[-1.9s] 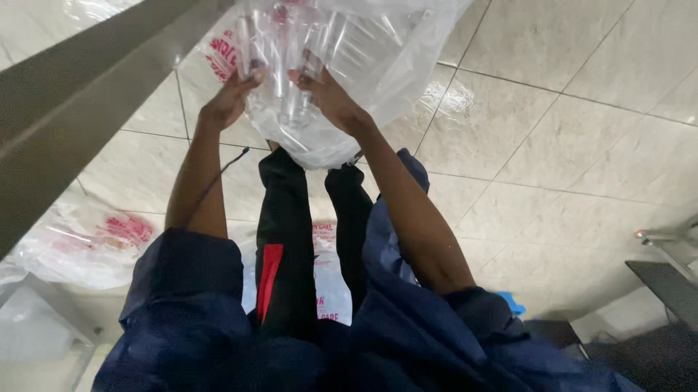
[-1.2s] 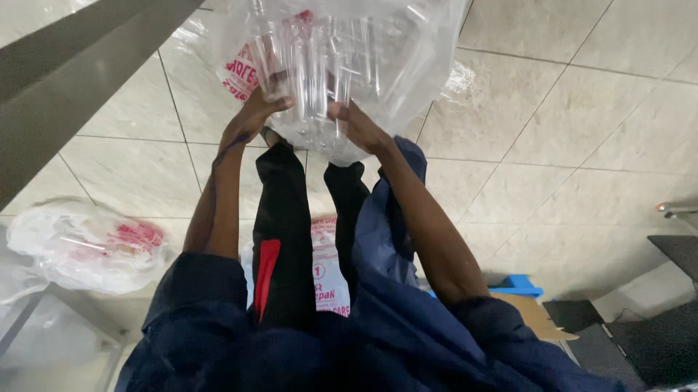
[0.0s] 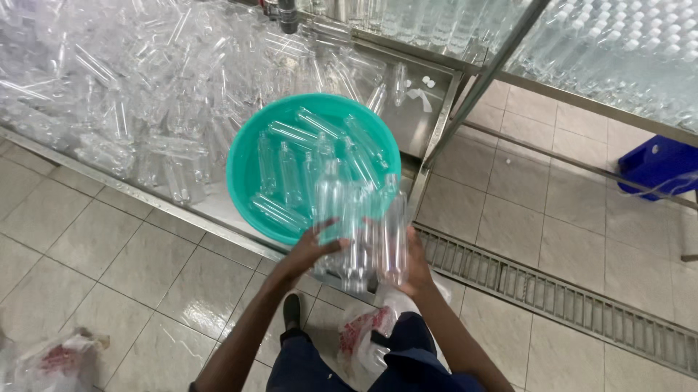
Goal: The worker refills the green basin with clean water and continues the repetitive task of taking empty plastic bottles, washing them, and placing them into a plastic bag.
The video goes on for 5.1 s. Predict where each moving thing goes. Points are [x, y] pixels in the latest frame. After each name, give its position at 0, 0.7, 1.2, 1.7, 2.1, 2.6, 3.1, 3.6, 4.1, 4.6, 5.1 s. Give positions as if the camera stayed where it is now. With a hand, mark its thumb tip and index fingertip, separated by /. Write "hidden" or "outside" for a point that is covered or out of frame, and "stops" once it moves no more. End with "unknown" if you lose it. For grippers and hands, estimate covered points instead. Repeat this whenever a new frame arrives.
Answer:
bunch of clear plastic bottles: [358, 226] [317, 153] hidden hidden hidden hidden hidden hidden hidden hidden hidden
clear plastic bottle: hidden hidden [376, 176] [357, 165] [370, 171] [351, 207] [361, 198] [384, 210] hidden hidden hidden
bunch of clear plastic bottles: hidden hidden hidden hidden hidden hidden hidden [306, 213] [322, 218] [321, 213] [316, 197]
left hand: [353, 250]/[341, 225] [291, 131]/[281, 124] [268, 152]/[282, 127] [304, 181]/[335, 173] [274, 171]/[306, 158] [249, 175]/[284, 186] [253, 189]/[281, 183] [271, 223]/[274, 218] [320, 238]/[300, 232] [331, 207]/[306, 199] [324, 181]/[306, 163]
right hand: [414, 223]/[375, 226] [347, 142]/[376, 141] [357, 198]/[386, 176] [351, 161]/[354, 158] [376, 171]/[367, 169] [365, 202]/[359, 216] [378, 205]/[367, 195] [340, 247]/[366, 227] [337, 247]/[350, 209] [314, 216]/[347, 203] [314, 199]/[340, 186]

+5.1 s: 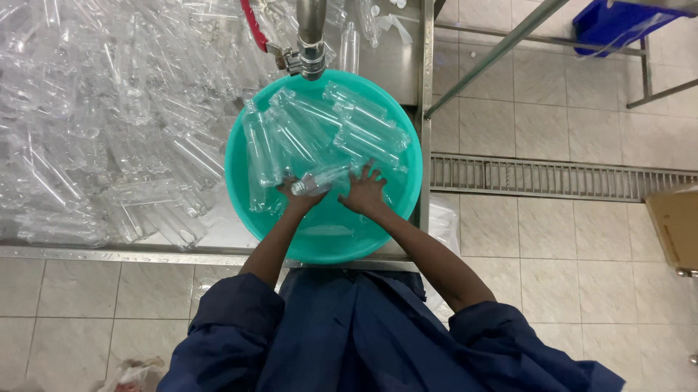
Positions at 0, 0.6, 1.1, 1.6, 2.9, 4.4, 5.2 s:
bunch of clear plastic bottles: [333, 196] [328, 184] [328, 181] [331, 176] [330, 177] [335, 193] [333, 223]
left hand: [338, 179]/[307, 162] [318, 173]/[306, 169] [328, 159]/[282, 154] [333, 159]/[293, 162] [331, 160]/[310, 177] [316, 168]/[309, 171] [320, 213]/[301, 196]
right hand: [333, 200]/[351, 173] [329, 176]/[350, 163] [334, 172]/[334, 151] [328, 161]/[352, 131] [321, 170]/[345, 135] [381, 208]/[342, 163] [361, 199]/[344, 203]

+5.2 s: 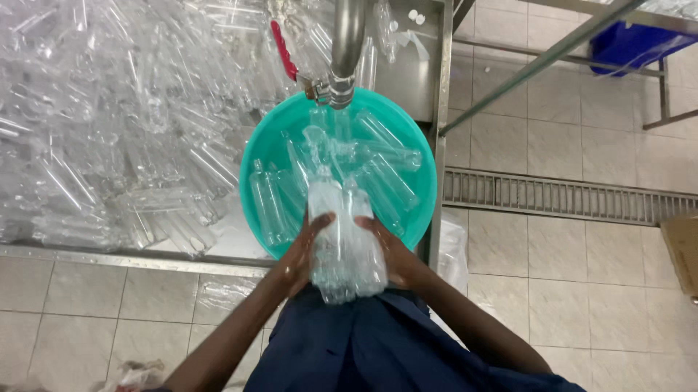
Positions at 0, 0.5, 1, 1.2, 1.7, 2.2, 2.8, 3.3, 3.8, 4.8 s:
bunch of clear plastic bottles: [345, 237] [335, 230] [321, 227] [326, 227] [326, 248] [343, 258] [322, 247] [148, 105] [38, 29] hidden
left hand: [334, 230]/[314, 209] [309, 216]/[308, 199] [309, 222]/[299, 202] [304, 211]/[299, 197] [308, 214]/[300, 197] [323, 232]/[304, 215] [261, 289]/[292, 221] [109, 92]/[135, 101] [37, 20]/outside outside
right hand: [373, 214]/[356, 216] [359, 198]/[343, 209] [346, 243]/[341, 214] [351, 206]/[338, 217] [326, 259]/[325, 246] [375, 292]/[375, 215] [361, 227]/[364, 213] [156, 85]/[180, 83] [43, 38]/outside outside

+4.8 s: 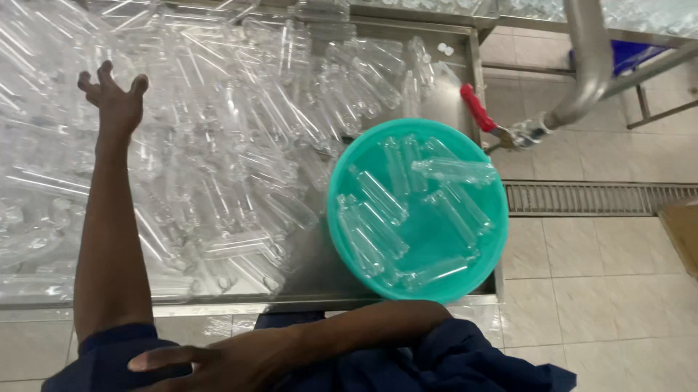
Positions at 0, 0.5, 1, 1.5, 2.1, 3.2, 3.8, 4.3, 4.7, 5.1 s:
left hand: [153, 64]/[113, 57] [339, 260]/[336, 245] [451, 272]/[444, 253] [444, 269]/[434, 244] [414, 181]/[360, 175] [418, 220]/[386, 203] [404, 223]/[379, 187] [409, 212]/[385, 185] [397, 194]/[376, 195] [414, 209]/[387, 182]
right hand: [182, 387]/outside [461, 231]/[472, 201] [428, 223]/[449, 188] [487, 236]/[469, 222] [437, 237]/[452, 190] [410, 226]/[422, 188] [411, 215]/[431, 179] [398, 221]/[437, 177] [411, 231]/[426, 178] [413, 241]/[427, 180]

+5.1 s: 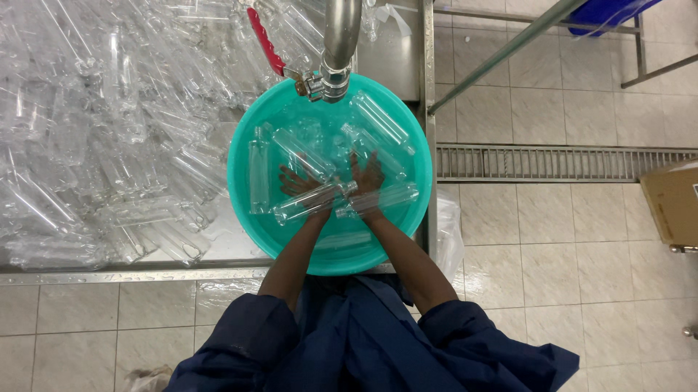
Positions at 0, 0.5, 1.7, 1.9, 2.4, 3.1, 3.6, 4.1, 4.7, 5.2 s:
bunch of clear plastic bottles: [333, 180] [334, 182] [350, 195] [361, 215] [335, 202] [332, 228] [328, 231] [339, 220] [353, 237] [303, 235]
left hand: [338, 176]/[298, 145] [343, 172]/[300, 153] [343, 174]/[319, 172] [361, 203]/[331, 186] [337, 185]/[307, 169] [326, 228]/[288, 201] [297, 279]/[294, 194] [295, 193]/[329, 196] [321, 224]/[315, 204] [261, 223]/[275, 204]
right hand: [337, 210]/[344, 143] [332, 216]/[337, 149] [375, 206]/[356, 171] [388, 210]/[381, 199] [372, 247]/[359, 239] [359, 209]/[336, 221] [368, 220]/[351, 217] [368, 245]/[368, 208] [383, 209]/[361, 232] [333, 214]/[322, 224]

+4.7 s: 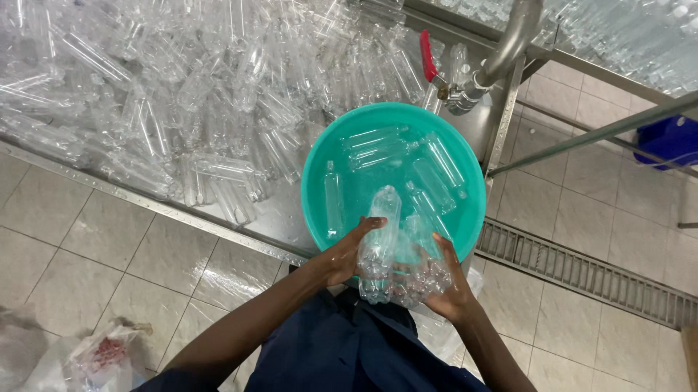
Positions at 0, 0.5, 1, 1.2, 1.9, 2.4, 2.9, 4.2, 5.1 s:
bunch of clear plastic bottles: [401, 253] [366, 231] [257, 57] [235, 29] [235, 26] hidden hidden hidden hidden
clear plastic bottle: hidden hidden hidden hidden hidden [390, 242] [390, 242] [390, 242] [377, 234]
left hand: [381, 229]/[372, 215] [336, 208]/[348, 199] [241, 60]/[238, 57] [235, 57]/[220, 18] [225, 31]/outside [179, 51]/[129, 4] [186, 41]/[147, 3] [412, 236]/[403, 221] [391, 255]/[378, 225]
right hand: [439, 237]/[411, 251] [404, 220]/[381, 231] [279, 75]/[291, 54] [225, 47]/[261, 1] [241, 63]/[271, 26] [328, 168]/[337, 141] [389, 224]/[407, 214] [474, 198]/[437, 186] [399, 209]/[428, 176]

